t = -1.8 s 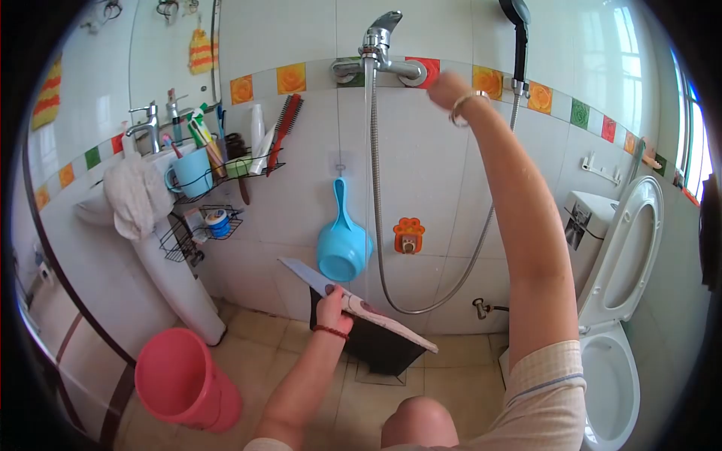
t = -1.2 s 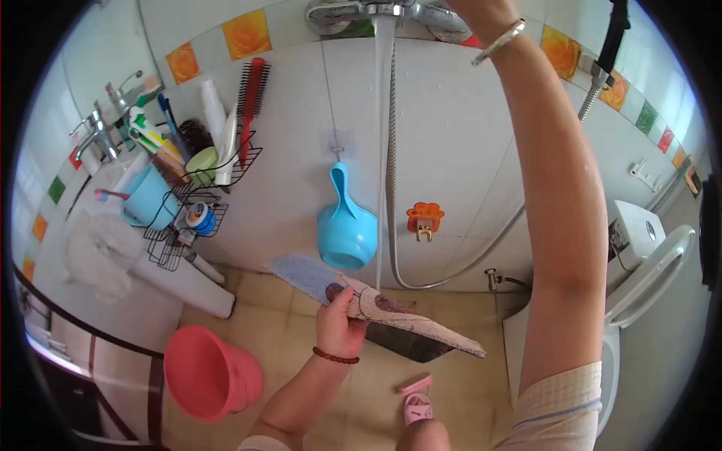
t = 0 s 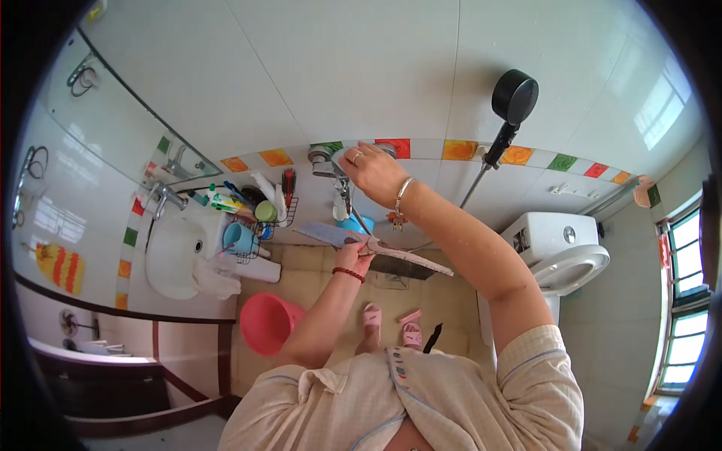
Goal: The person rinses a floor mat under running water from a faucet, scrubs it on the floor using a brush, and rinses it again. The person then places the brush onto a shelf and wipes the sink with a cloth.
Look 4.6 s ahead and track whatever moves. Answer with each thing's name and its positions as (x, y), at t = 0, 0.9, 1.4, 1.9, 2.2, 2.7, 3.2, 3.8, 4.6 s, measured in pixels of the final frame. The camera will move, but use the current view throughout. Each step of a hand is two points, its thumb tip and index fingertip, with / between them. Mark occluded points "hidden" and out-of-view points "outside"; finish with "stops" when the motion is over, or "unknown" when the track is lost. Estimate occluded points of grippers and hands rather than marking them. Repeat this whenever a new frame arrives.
patterned floor mat with black backing: (384, 255) (391, 255) (410, 261) (388, 252) (359, 249) (332, 251) (316, 250) (338, 247) (417, 248)
left hand: (363, 241)/(361, 234) (367, 232)/(373, 229) (354, 225)/(359, 225) (331, 224)/(335, 223) (330, 221)/(335, 220) (307, 233)/(314, 227) (280, 248)/(288, 241) (297, 241)/(305, 234) (352, 230)/(356, 228)
right hand: (358, 172)/(346, 161) (407, 256)/(409, 241) (447, 264)/(438, 252) (420, 255)/(410, 245) (376, 245)/(369, 240) (352, 236)/(346, 231) (353, 233)/(346, 228) (369, 229)/(362, 221) (457, 240)/(446, 229)

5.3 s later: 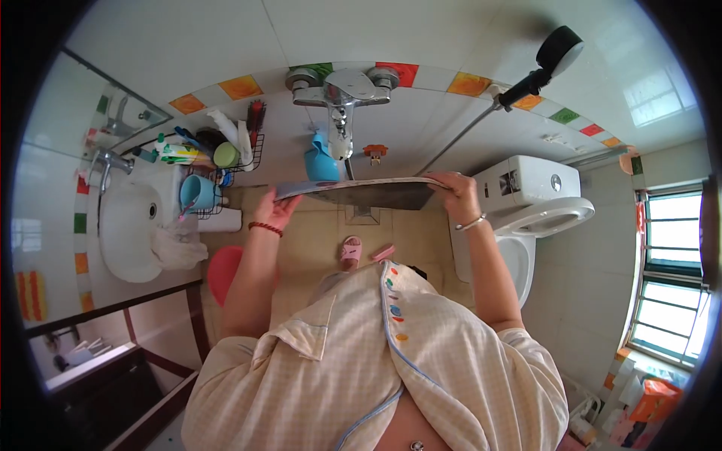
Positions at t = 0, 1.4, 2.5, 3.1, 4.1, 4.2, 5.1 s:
patterned floor mat with black backing: (361, 192) (357, 246) (323, 238) (303, 226) (326, 195) (322, 193) (340, 184)
left hand: (273, 187)/(282, 186) (334, 206)/(331, 202) (304, 254)/(303, 229) (281, 236)/(291, 223) (345, 153)/(354, 158) (343, 150)/(353, 157) (326, 203)/(335, 172)
right hand: (431, 185)/(428, 176) (368, 225)/(364, 219) (337, 214)/(333, 227) (327, 206)/(325, 210) (335, 168)/(335, 175) (337, 166)/(334, 171) (378, 155)/(375, 156)

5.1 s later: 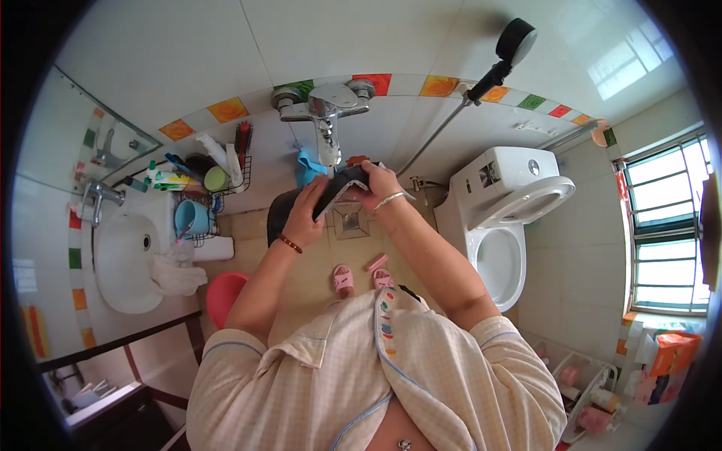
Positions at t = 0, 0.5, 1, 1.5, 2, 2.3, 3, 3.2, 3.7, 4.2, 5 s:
patterned floor mat with black backing: (332, 191) (396, 190) (407, 197) (358, 207) (309, 239) (297, 243) (291, 250) (281, 250) (307, 243) (359, 190) (323, 204)
left hand: (320, 211)/(326, 179) (327, 206)/(338, 186) (339, 185)/(353, 176) (320, 202)/(324, 191) (301, 211)/(292, 213) (276, 212)/(276, 228) (264, 236)/(269, 247) (254, 233)/(265, 242) (293, 218)/(300, 224) (335, 168)/(341, 167) (275, 237)/(285, 232)
right hand: (364, 160)/(361, 161) (439, 159)/(430, 160) (472, 176)/(464, 177) (424, 179)/(419, 174) (330, 183)/(323, 197) (320, 175)/(322, 179) (356, 116)/(343, 94) (358, 117)/(346, 96) (361, 122)/(351, 96) (388, 186)/(397, 156) (344, 170)/(344, 169)

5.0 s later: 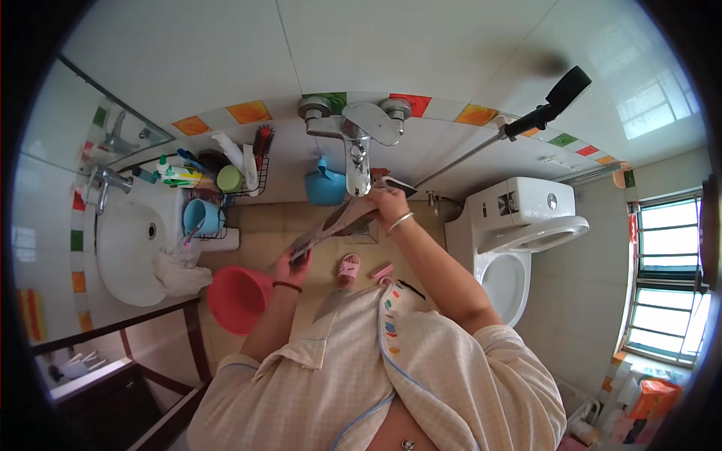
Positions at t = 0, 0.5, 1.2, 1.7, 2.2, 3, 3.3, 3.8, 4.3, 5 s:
patterned floor mat with black backing: (341, 221) (392, 206) (432, 217) (413, 206) (414, 213) (354, 211) (356, 212) (319, 236) (346, 242) (361, 236)
left hand: (286, 245)/(297, 241) (328, 211)/(332, 206) (357, 194)/(357, 189) (337, 201)/(343, 196) (330, 204)/(333, 198) (272, 202)/(274, 205) (272, 210)/(275, 212) (273, 243)/(256, 241) (323, 221)/(320, 211) (352, 202)/(352, 206)
right hand: (368, 193)/(368, 191) (457, 201)/(457, 196) (502, 218)/(502, 215) (491, 204)/(490, 199) (483, 197)/(482, 188) (424, 179)/(422, 178) (426, 178)/(424, 177) (357, 195)/(359, 193) (357, 181)/(354, 186) (436, 225)/(435, 228)

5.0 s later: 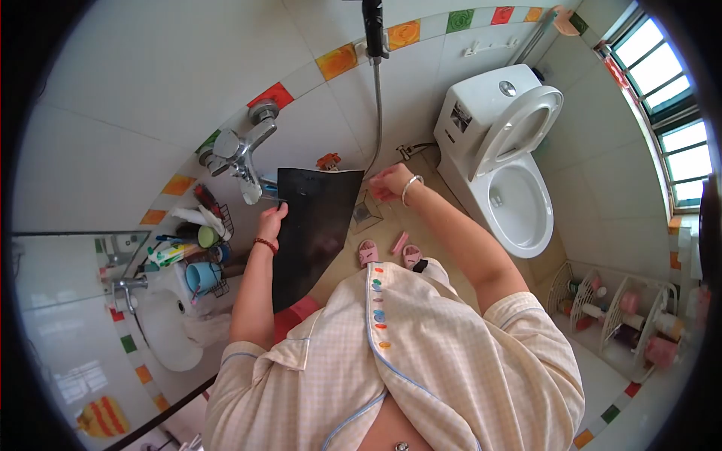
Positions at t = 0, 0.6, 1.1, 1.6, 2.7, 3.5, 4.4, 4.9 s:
patterned floor mat with black backing: (311, 228) (341, 202) (325, 198) (318, 220) (341, 228) (327, 279) (345, 255) (343, 261)
pink scrub brush: (399, 242) (399, 242) (399, 242) (399, 242) (399, 242) (399, 242) (390, 250) (338, 237)
left hand: (286, 204)/(290, 207) (293, 187)/(309, 181) (279, 191)/(296, 188) (273, 206)/(281, 199) (322, 243)/(318, 251) (314, 282)/(310, 288) (322, 280)/(321, 279) (332, 287)/(327, 285)
right hand: (369, 181)/(372, 184) (319, 192)/(330, 192) (284, 191)/(309, 179) (277, 196)/(291, 163) (406, 240)/(402, 231) (343, 240)/(331, 232) (398, 247)/(387, 244) (343, 242)/(340, 232)

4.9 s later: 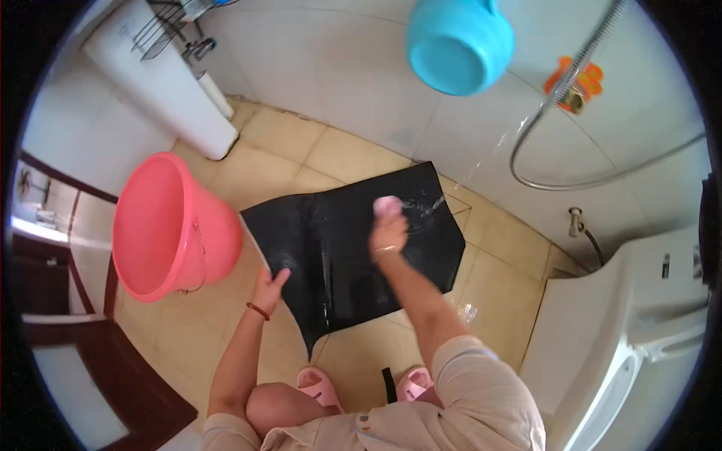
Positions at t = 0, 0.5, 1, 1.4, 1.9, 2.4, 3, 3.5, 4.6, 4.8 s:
patterned floor mat with black backing: (353, 253) (328, 269) (335, 273) (339, 272) (342, 269) (332, 275) (332, 280) (432, 297) (624, 136) (620, 134)
pink scrub brush: (388, 210) (357, 184) (363, 239) (452, 225) (453, 244) (373, 189) (406, 292) (470, 332) stops
left hand: (286, 268)/(284, 254) (267, 309)/(260, 288) (273, 307)/(269, 287) (269, 302)/(268, 280) (268, 303)/(268, 280) (264, 319)/(263, 303) (265, 307)/(267, 295) (386, 232)/(395, 226) (586, 60)/(588, 87) (558, 76)/(562, 100)
right hand: (375, 226)/(390, 210) (346, 206)/(352, 196) (361, 255)/(367, 248) (434, 239)/(443, 227) (438, 257)/(448, 238) (358, 207)/(368, 199) (412, 314)/(403, 296) (484, 170)/(479, 175) (652, 164)/(653, 161) (656, 157)/(661, 157)

